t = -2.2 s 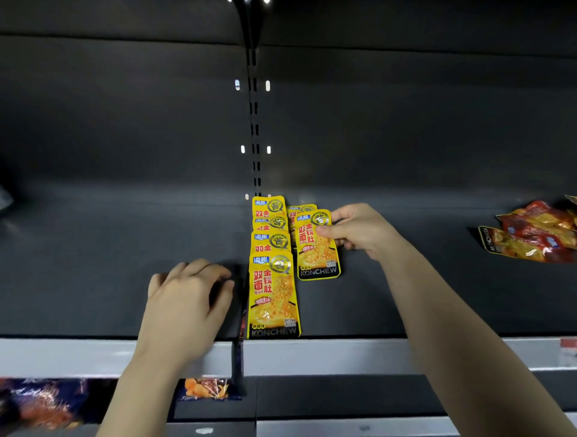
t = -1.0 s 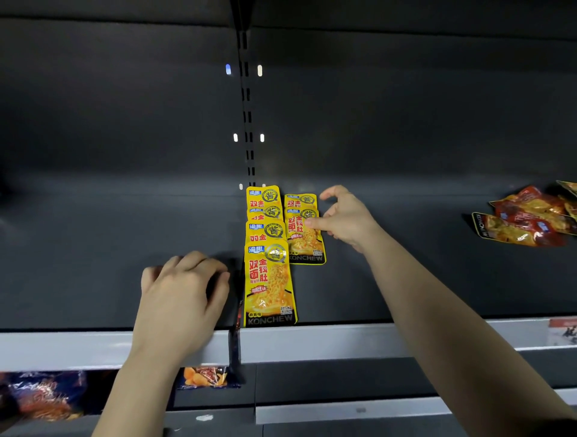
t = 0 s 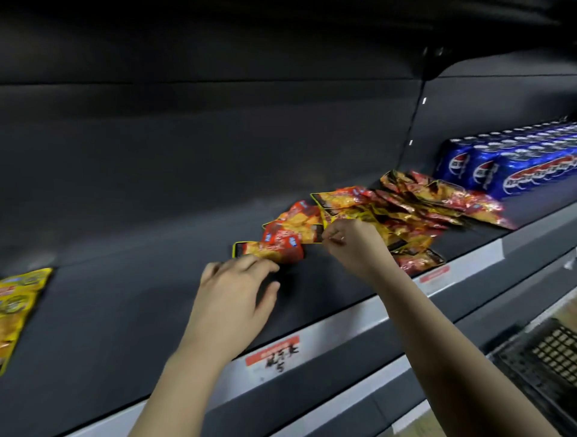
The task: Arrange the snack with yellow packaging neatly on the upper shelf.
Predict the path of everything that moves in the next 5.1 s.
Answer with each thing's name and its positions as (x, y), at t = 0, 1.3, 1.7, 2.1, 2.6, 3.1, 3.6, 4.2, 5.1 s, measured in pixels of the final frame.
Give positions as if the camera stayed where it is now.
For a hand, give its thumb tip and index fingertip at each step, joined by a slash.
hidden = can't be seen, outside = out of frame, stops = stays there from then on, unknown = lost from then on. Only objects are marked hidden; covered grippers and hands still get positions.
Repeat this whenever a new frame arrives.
yellow snack packet: hidden (335, 238) (318, 235) (309, 239) (186, 271) outside outside outside outside
yellow snack packet: hidden hidden (373, 232) (370, 232) (258, 241) (80, 305) (5, 348) outside outside
left hand: (274, 282)/(277, 274) (343, 235)/(334, 225) (313, 238)/(305, 214) (302, 235)/(295, 220) (176, 272)/(177, 261) outside outside outside outside
right hand: (329, 242)/(324, 244) (338, 232)/(346, 227) (361, 234)/(372, 223) (365, 230)/(363, 222) (261, 240)/(246, 229) (67, 289)/(67, 290) outside outside/(14, 331) outside/(21, 330)

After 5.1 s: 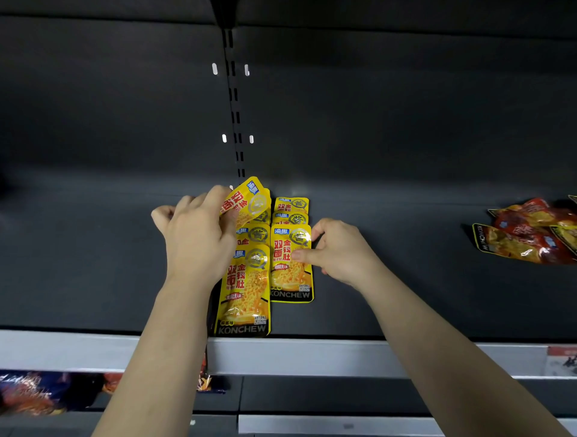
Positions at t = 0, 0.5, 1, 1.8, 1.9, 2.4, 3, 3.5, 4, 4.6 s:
yellow snack packet: (234, 208) (241, 201) (288, 219) (301, 289) (299, 288) (294, 290) (289, 286) stops
yellow snack packet: (291, 263) (291, 238) stops
yellow snack packet: outside outside outside outside outside outside outside outside (571, 239) (563, 238)
left hand: (228, 210)/(227, 200) (238, 202)/(234, 195) (286, 215)/(282, 213) (193, 266)/(194, 259) (195, 267)/(196, 261) (200, 272)/(199, 265) (202, 277)/(198, 267) (202, 265)/(197, 250) (512, 252)/(486, 241) outside
right hand: (287, 254)/(308, 242) (294, 237)/(311, 228) (291, 227)/(288, 211) (301, 277)/(310, 246) (299, 278)/(308, 247) (291, 282)/(305, 248) (316, 243)/(323, 232) (431, 236)/(430, 231) outside outside

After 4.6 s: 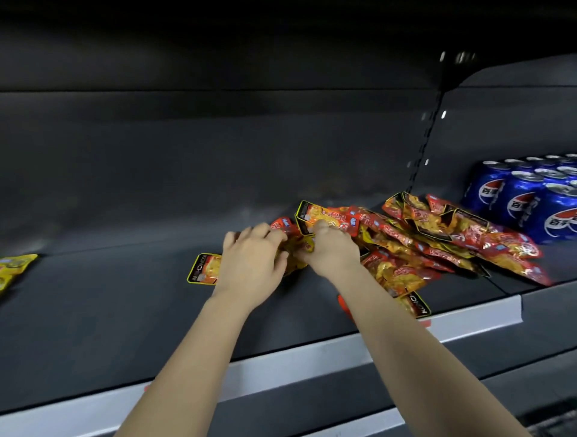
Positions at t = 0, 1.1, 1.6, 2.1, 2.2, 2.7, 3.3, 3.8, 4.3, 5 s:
yellow snack packet: (300, 250) (264, 239) (264, 240) (264, 241) (264, 241) (264, 242) (214, 247) (40, 261) outside outside
yellow snack packet: hidden (342, 240) (336, 241) (338, 252) (341, 248) (356, 236) (283, 223) (114, 235) outside outside
left hand: (283, 249)/(285, 235) (258, 232)/(251, 234) (257, 232)/(251, 232) (256, 233)/(250, 233) (255, 233)/(250, 233) (257, 234)/(250, 234) (209, 241)/(201, 244) (30, 255)/(24, 257) outside outside
right hand: (294, 251)/(317, 230) (353, 228)/(345, 223) (334, 245)/(345, 241) (330, 260)/(342, 241) (338, 261)/(347, 234) (353, 224)/(352, 213) (292, 214)/(288, 215) (154, 245)/(174, 214) (62, 258)/(56, 254) (49, 262)/(58, 262)

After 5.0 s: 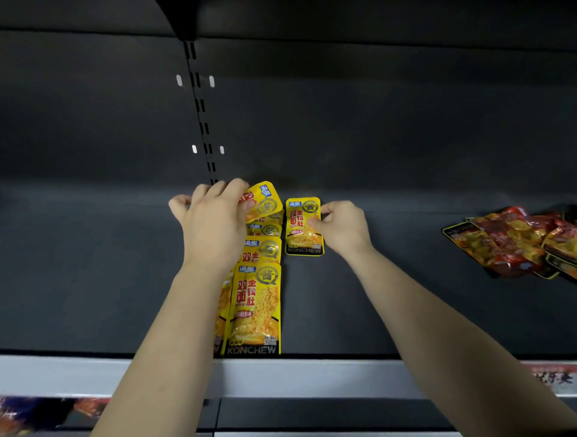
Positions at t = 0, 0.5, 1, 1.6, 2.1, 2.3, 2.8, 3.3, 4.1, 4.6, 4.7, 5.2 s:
yellow snack packet: (250, 205) (256, 207) (269, 200) (290, 208) (308, 243) (307, 249) (302, 254) stops
yellow snack packet: (305, 226) (301, 230) (298, 215) stops
left hand: (245, 194)/(241, 193) (250, 195)/(247, 192) (269, 188)/(264, 190) (286, 200)/(277, 207) (266, 258)/(267, 256) (244, 286)/(247, 284) (247, 295)/(250, 291) (247, 296)/(249, 287) (407, 288)/(401, 273) outside outside outside
right hand: (309, 219)/(313, 220) (305, 215)/(317, 205) (285, 217)/(287, 203) (292, 208)/(291, 201) (311, 232)/(315, 216) (308, 238)/(312, 224) (296, 242)/(306, 228) (299, 244)/(316, 227) (416, 242)/(420, 240) outside outside outside

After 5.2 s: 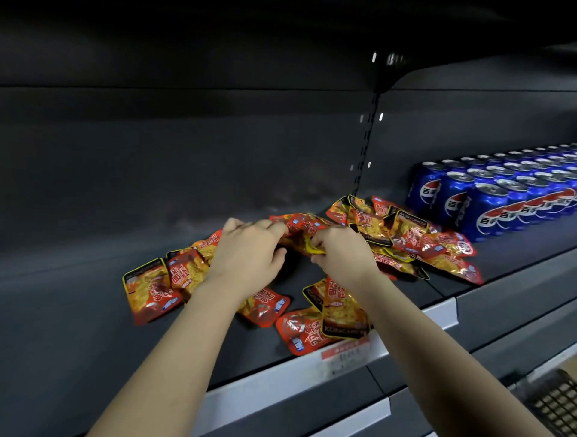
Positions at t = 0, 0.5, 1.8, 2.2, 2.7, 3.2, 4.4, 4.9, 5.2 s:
yellow snack packet: (308, 243) hidden (261, 239) (259, 238) (225, 222) (125, 238) outside outside outside
yellow snack packet: hidden hidden (306, 244) (293, 243) (273, 242) (190, 253) outside outside outside
left hand: (285, 243)/(287, 227) (269, 248)/(271, 232) (244, 225)/(245, 215) (241, 223)/(242, 213) (192, 206)/(206, 195) (81, 238)/(109, 231) outside outside outside
right hand: (314, 255)/(315, 243) (312, 246)/(312, 252) (317, 250)/(317, 252) (299, 222)/(298, 224) (274, 212)/(283, 213) (211, 230)/(198, 237) outside outside outside

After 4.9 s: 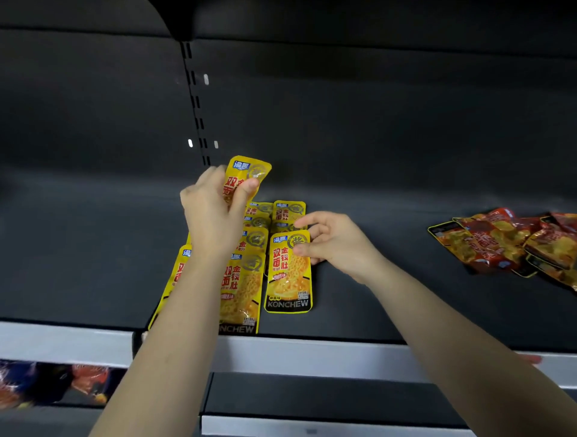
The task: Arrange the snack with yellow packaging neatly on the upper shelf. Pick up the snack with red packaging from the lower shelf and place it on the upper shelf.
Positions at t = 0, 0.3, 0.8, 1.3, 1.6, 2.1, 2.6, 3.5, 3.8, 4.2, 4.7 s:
yellow snack packet: (240, 191) (241, 193) (241, 193) (243, 194) (246, 193) (295, 229) (292, 280) (288, 292) stops
yellow snack packet: (288, 271) (285, 270) (287, 266) (286, 267) (288, 242) stops
left hand: (251, 171)/(242, 185) (253, 176)/(246, 186) (252, 177)/(245, 191) (255, 177)/(246, 189) (251, 171)/(249, 186) (305, 205)/(302, 220) (253, 264)/(253, 251) (248, 267)/(252, 254) (247, 268)/(251, 256) (269, 261)/(268, 244) (463, 223)/(450, 205)
right hand: (292, 252)/(293, 228) (289, 252)/(293, 229) (289, 251)/(296, 221) (288, 250)/(294, 220) (292, 229)/(296, 216) (298, 225)/(298, 209) (290, 262)/(295, 240) (284, 282)/(291, 256) (285, 273)/(298, 247) (328, 250)/(327, 243) (481, 232)/(477, 227)

